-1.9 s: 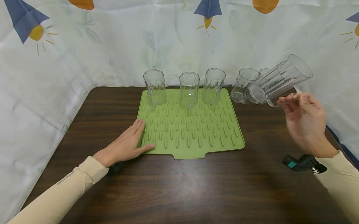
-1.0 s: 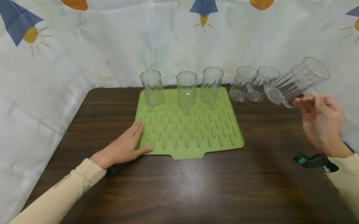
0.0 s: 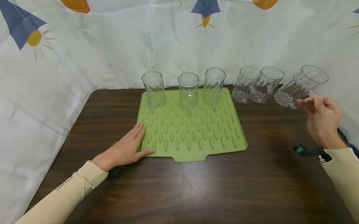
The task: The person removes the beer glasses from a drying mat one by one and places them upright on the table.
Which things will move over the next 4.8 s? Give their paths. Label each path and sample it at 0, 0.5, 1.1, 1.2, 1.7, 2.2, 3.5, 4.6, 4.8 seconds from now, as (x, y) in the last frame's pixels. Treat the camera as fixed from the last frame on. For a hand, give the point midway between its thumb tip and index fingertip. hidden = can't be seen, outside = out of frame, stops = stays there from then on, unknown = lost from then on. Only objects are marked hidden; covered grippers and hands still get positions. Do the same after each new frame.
clear beer mug with handle: (300, 86) (293, 86) (288, 87) (287, 87) (285, 87) stops
right hand: (312, 97) (303, 95) (297, 94) (296, 94) (293, 93) unknown

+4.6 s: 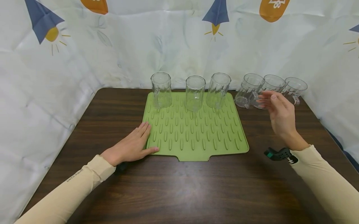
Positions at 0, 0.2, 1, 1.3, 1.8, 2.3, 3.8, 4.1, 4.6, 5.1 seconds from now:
right hand: (263, 93) (258, 94) (241, 95) (236, 95) (228, 94) (223, 97) (217, 102) stops

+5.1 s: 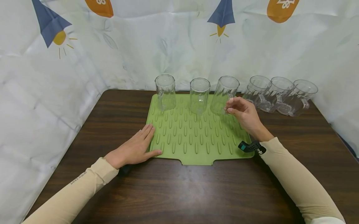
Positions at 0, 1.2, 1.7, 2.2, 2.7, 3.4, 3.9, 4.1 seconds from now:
clear beer mug with handle: (225, 96) (226, 99) (225, 99) (222, 103) (222, 107) (225, 110) (224, 113) (224, 113)
right hand: (223, 107) (228, 112) (228, 116) (227, 122) (229, 125) (230, 130) (224, 133) (224, 134)

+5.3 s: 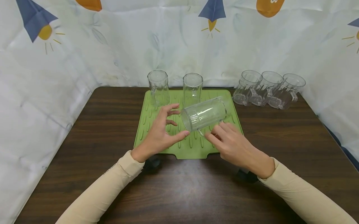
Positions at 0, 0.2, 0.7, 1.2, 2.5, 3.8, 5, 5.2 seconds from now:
clear beer mug with handle: (205, 114) (204, 116) (205, 116) (205, 116) (200, 108) (200, 104) (202, 101) (203, 101)
left hand: (179, 119) (181, 122) (184, 123) (186, 122) (181, 115) (180, 111) (182, 110) (183, 110)
right hand: (205, 136) (204, 138) (204, 140) (204, 139) (222, 123) (214, 119) (220, 115) (220, 114)

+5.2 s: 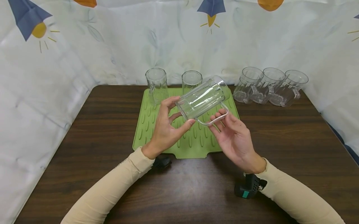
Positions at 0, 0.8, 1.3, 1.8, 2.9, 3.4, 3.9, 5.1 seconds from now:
clear beer mug with handle: (202, 100) (203, 97) (205, 98) (207, 94) (218, 92) (224, 95) (231, 96) (256, 98)
left hand: (181, 109) (182, 111) (182, 111) (170, 106) (152, 111) (146, 117) (140, 122) unknown
right hand: (219, 113) (221, 112) (222, 111) (226, 109) (237, 108) (243, 110) (247, 111) (269, 114)

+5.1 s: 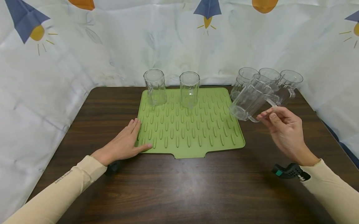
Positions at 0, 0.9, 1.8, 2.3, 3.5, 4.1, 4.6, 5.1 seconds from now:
clear beer mug with handle: (252, 98) (273, 101) (287, 104) (294, 104) (301, 108) stops
right hand: (265, 113) (284, 116) (296, 118) (303, 118) (310, 122) (308, 122) (309, 123) (314, 121)

